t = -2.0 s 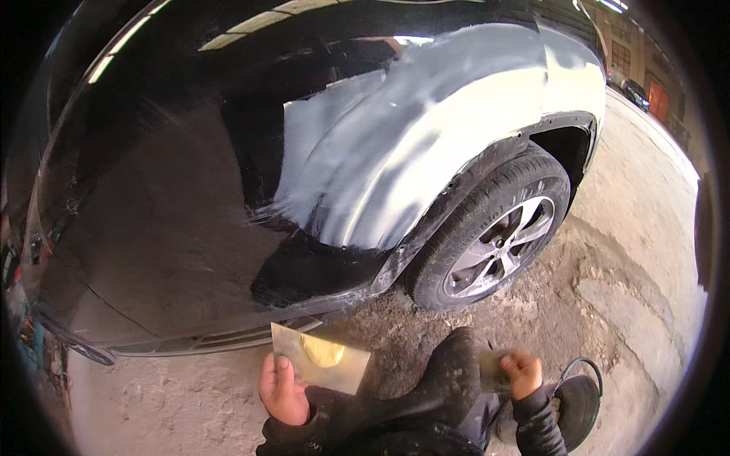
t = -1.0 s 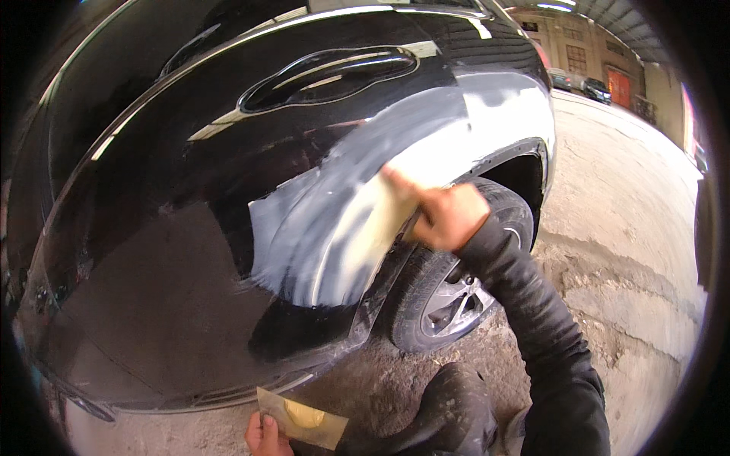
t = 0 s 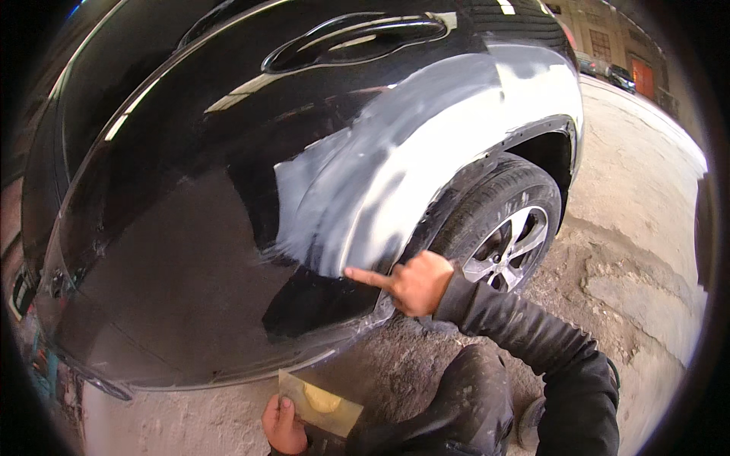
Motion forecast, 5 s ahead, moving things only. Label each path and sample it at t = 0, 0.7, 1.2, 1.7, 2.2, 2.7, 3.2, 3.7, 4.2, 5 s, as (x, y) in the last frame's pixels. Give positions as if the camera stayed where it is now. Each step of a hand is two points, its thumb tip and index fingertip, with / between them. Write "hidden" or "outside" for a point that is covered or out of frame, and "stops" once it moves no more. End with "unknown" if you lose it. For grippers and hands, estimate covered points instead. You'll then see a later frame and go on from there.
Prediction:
metal plate with yellow filler: (319, 405) (325, 401) (327, 408) (326, 409) (331, 408) stops
thin metal filler spreader: hidden hidden (375, 309) (375, 305) (367, 305) (360, 301) (331, 299) (462, 334) (505, 384) (531, 374)
left hand: (282, 400)/(289, 396) (290, 398)/(298, 393) (292, 406)/(303, 402) (292, 407)/(301, 405) (296, 406)/(307, 403) (299, 405)/(310, 402) (302, 408)/(313, 405) (297, 407)/(307, 406) (304, 401)/(312, 397) (304, 402)/(312, 397)
right hand: (401, 284)/(353, 254) (390, 334)/(365, 306) (387, 307)/(395, 301) (381, 301)/(388, 298) (376, 301)/(381, 300) (370, 296)/(376, 294) (341, 293)/(350, 289) (462, 337)/(457, 331) (507, 395)/(509, 387) (529, 365)/(534, 364)

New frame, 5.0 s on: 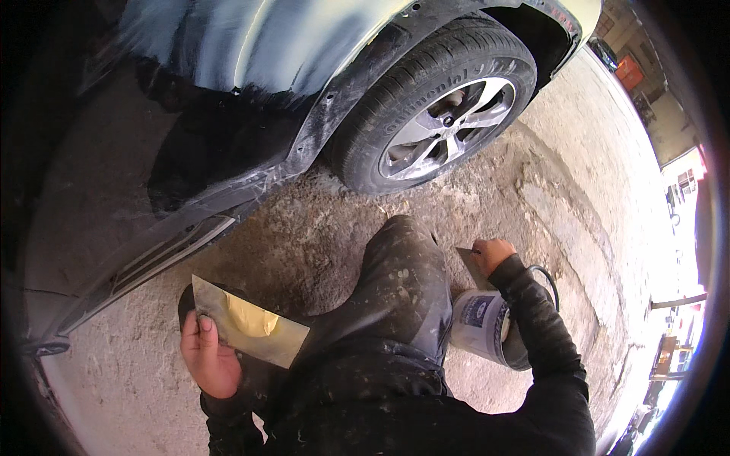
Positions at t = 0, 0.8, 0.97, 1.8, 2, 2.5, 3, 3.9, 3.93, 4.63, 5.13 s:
metal plate with yellow filler: (248, 324) (252, 319) (256, 314) (237, 290) (229, 280) (254, 275) (240, 306) (226, 308) stops
thin metal filler spreader: (473, 267) hidden hidden (445, 258) (429, 232) (468, 157) (526, 1) outside outside (446, 9) (418, 25)
left hand: (203, 319)/(211, 306) (207, 315)/(215, 294) (210, 311)/(216, 292) (181, 293)/(195, 277) (166, 289)/(183, 275) (186, 295)/(197, 267) (193, 315)/(187, 290) (189, 319)/(185, 307) (184, 317)/(186, 308) (186, 314)/(194, 311) (185, 313)/(193, 306)
right hand: (472, 256)/(476, 256) (464, 284)/(465, 281) (461, 289)/(464, 291) (463, 226)/(456, 231) (449, 205)/(436, 201) (485, 146)/(481, 134) outside outside outside outside (431, 14)/(451, 8)

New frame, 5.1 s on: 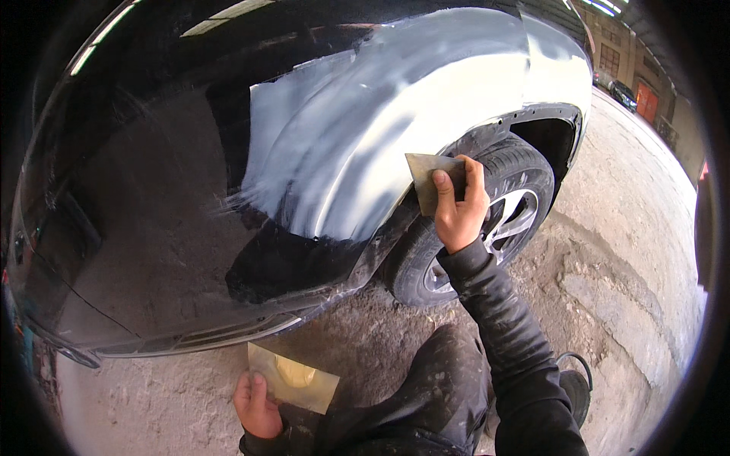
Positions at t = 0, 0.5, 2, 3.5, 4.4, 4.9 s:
thin metal filler spreader: (432, 180) (397, 217) (447, 155) (504, 350) (491, 347) (437, 399)
left hand: (255, 375)/(262, 373) (258, 373)/(264, 374) (258, 380)/(262, 377) (257, 376)/(266, 376) (262, 376)/(269, 370) (271, 369)/(279, 363)
right hand: (439, 171)/(454, 158) (401, 216)/(412, 203) (454, 146)/(470, 135) (503, 348)/(499, 345) (494, 351)/(495, 348) (437, 390)/(438, 388)

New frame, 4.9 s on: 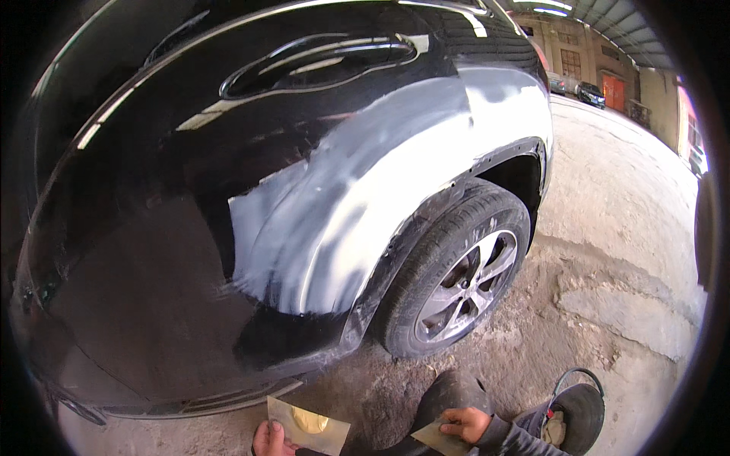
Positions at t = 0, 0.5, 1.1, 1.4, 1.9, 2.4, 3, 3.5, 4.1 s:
metal plate with yellow filler: (308, 427) (313, 414) (325, 406) (321, 405) (266, 394) hidden hidden hidden hidden
thin metal filler spreader: (441, 439) (445, 429) (448, 419) (470, 365) (529, 273) (543, 172) (543, 139) (524, 119) (512, 123)
left hand: (278, 426)/(285, 422) (279, 416)/(283, 407) (290, 413)/(296, 409) (287, 410)/(292, 401) (245, 405)/(255, 392) (261, 434)/(268, 420) (277, 399)/(285, 391) (279, 400)/(286, 392) (275, 418)/(284, 410)
right hand: (440, 431)/(441, 429) (450, 430)/(453, 416) (452, 405)/(452, 403) (485, 355)/(481, 354) (542, 261)/(534, 257) (555, 160)/(554, 168) (547, 121)/(548, 132) (527, 106)/(533, 110) (513, 109)/(528, 114)

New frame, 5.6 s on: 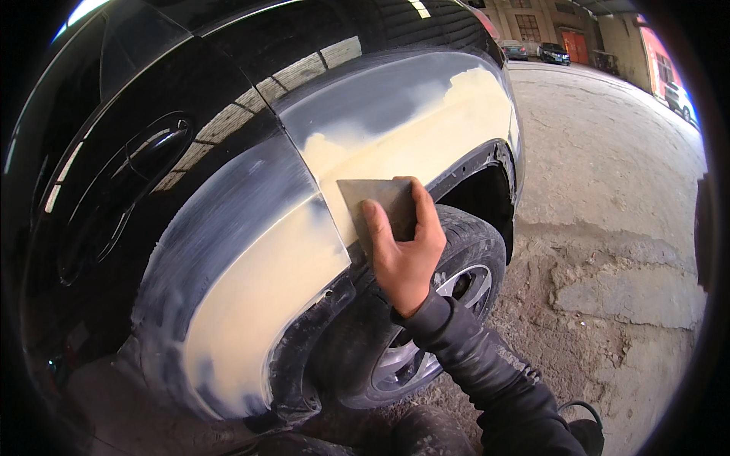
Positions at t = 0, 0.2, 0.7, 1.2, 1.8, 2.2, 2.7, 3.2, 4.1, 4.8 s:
thin metal filler spreader: (379, 211) (366, 228) (495, 132) (501, 126) (448, 135) (396, 166) (350, 197) (500, 133) (521, 131) (475, 95)
left hand: outside outside outside outside outside outside outside outside (243, 424)/(248, 415) (251, 441)/(259, 431)
right hand: (369, 206)/(402, 182) (352, 229)/(380, 199) (506, 115)/(509, 119) (508, 106)/(509, 115) (445, 116)/(468, 109) (387, 147)/(416, 128) (340, 188)/(370, 153) (505, 113)/(504, 114) (520, 110)/(521, 117) (471, 70)/(481, 76)

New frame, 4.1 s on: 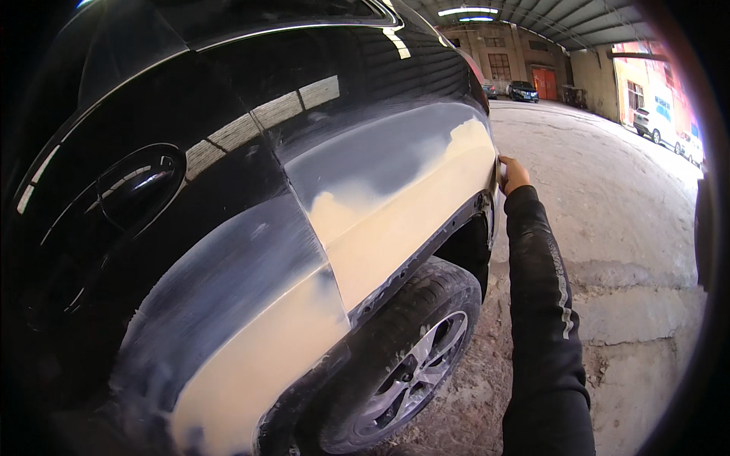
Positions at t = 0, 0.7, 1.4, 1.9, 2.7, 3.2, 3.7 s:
thin metal filler spreader: (498, 176) (465, 144) (389, 189) (341, 231) (464, 387) outside outside
right hand: (500, 156)/(499, 162) (464, 119)/(471, 125) (385, 160)/(407, 137) (333, 202)/(360, 158) (477, 369)/(470, 364) outside outside

